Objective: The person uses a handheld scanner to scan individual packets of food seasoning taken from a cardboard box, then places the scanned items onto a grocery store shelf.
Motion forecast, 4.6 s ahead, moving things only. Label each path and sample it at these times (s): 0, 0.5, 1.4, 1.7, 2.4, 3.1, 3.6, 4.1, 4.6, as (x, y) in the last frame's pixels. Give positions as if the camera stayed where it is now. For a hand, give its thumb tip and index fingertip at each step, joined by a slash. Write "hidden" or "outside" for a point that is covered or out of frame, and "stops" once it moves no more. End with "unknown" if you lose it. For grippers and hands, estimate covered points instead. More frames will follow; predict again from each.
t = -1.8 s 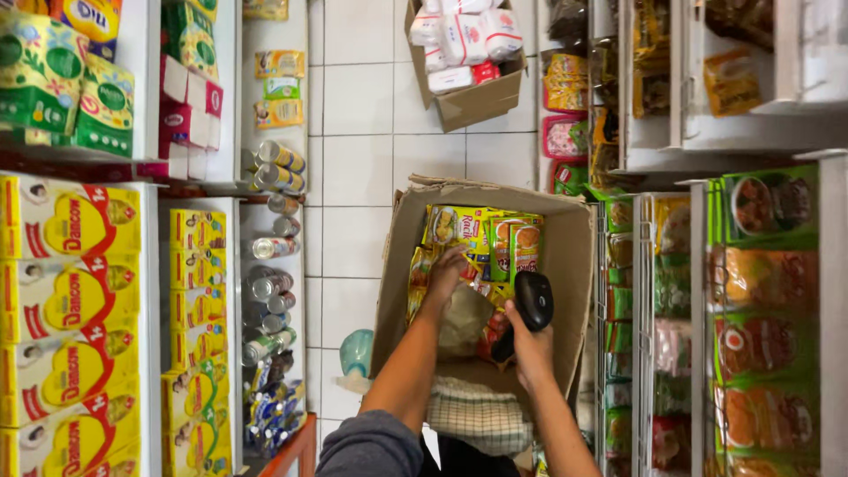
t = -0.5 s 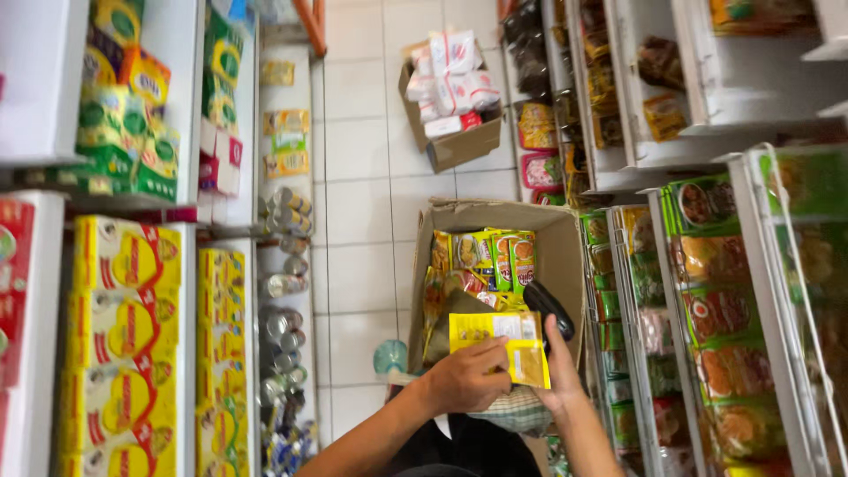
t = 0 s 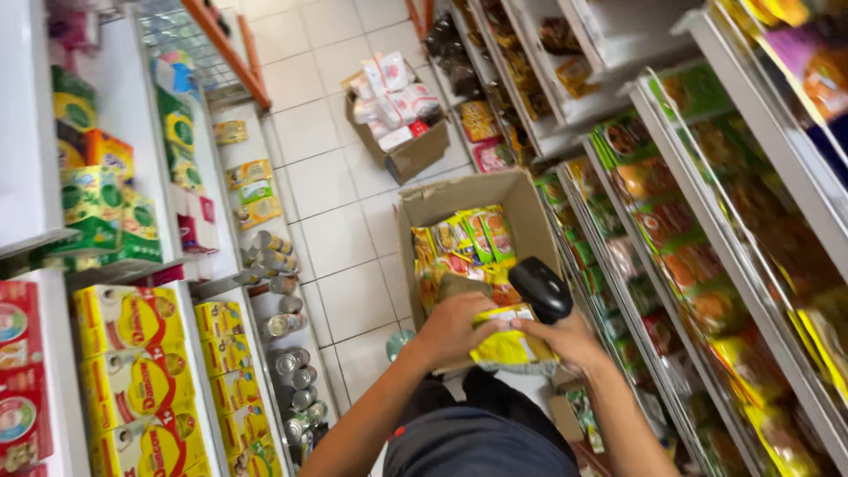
black handheld barcode scanner: (541, 290) (573, 323) (514, 358) (553, 359) (613, 385) (783, 473) outside outside outside
yellow Racik seasoning packet: (507, 337) (501, 343) (511, 312) (500, 325) (549, 341) (740, 371) (822, 351) outside outside
left hand: (504, 327)/(497, 318) (496, 329)/(500, 329) (494, 316)/(499, 322) (490, 318)/(495, 310) (532, 343)/(541, 337) (719, 370)/(745, 341) (808, 347)/(825, 317) outside outside
right hand: (518, 327)/(521, 298) (532, 336)/(545, 319) (486, 372)/(493, 381) (530, 361)/(530, 352) (564, 384)/(592, 356) (739, 438)/(761, 436) (834, 417)/(847, 415) outside outside

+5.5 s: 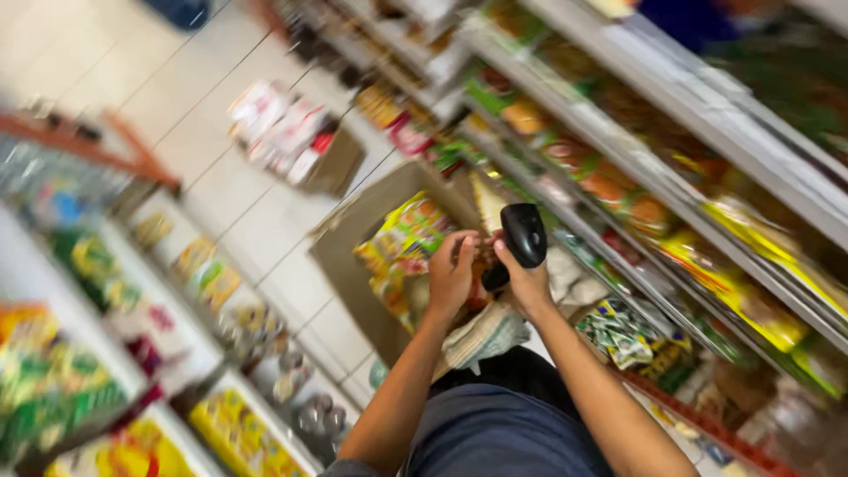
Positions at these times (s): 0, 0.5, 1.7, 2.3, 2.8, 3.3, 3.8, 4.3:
black handheld barcode scanner: (522, 237) (442, 258) (431, 258) (458, 295) (507, 345) (528, 341) (512, 318) (496, 350)
green and orange seasoning packet: (421, 220) (421, 220) (421, 220) (437, 269) (453, 301) (438, 319) (426, 309) (458, 303)
left hand: (471, 240)/(473, 235) (376, 302)/(371, 299) (386, 276)/(378, 272) (393, 276)/(423, 279) (432, 292)/(437, 277) (428, 324)/(432, 312) (407, 316)/(414, 306) (464, 323)/(481, 317)
right hand: (496, 245)/(498, 233) (432, 276)/(443, 278) (425, 276)/(431, 268) (448, 322)/(439, 293) (488, 373)/(496, 347) (502, 355)/(516, 344) (488, 324)/(507, 316) (473, 362)/(497, 337)

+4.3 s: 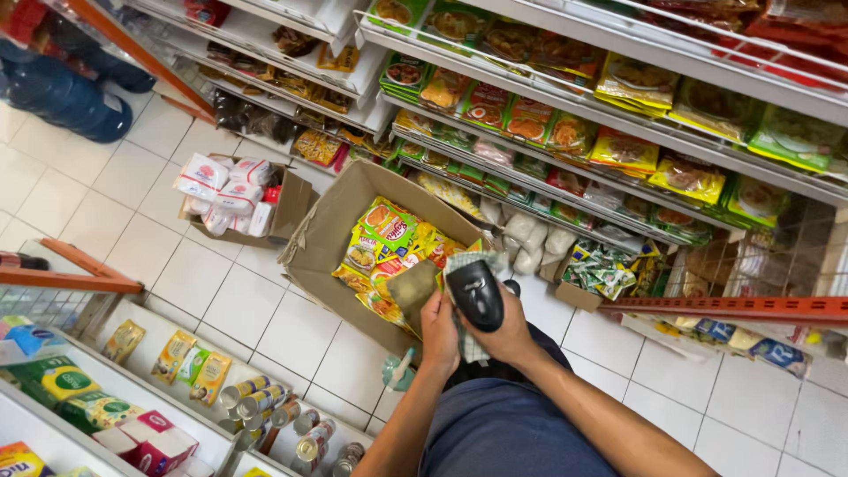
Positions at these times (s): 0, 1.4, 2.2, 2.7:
black handheld barcode scanner: (476, 294) (510, 290) (497, 267) (515, 280)
green and orange seasoning packet: (447, 294) (461, 304) (450, 296) (453, 289)
left hand: (446, 292)/(460, 283) (446, 277)/(454, 279) (440, 293)/(431, 275) (440, 288)/(437, 273)
right hand: (460, 312)/(472, 283) (495, 318)/(492, 287) (483, 282)/(495, 258) (497, 299)/(503, 297)

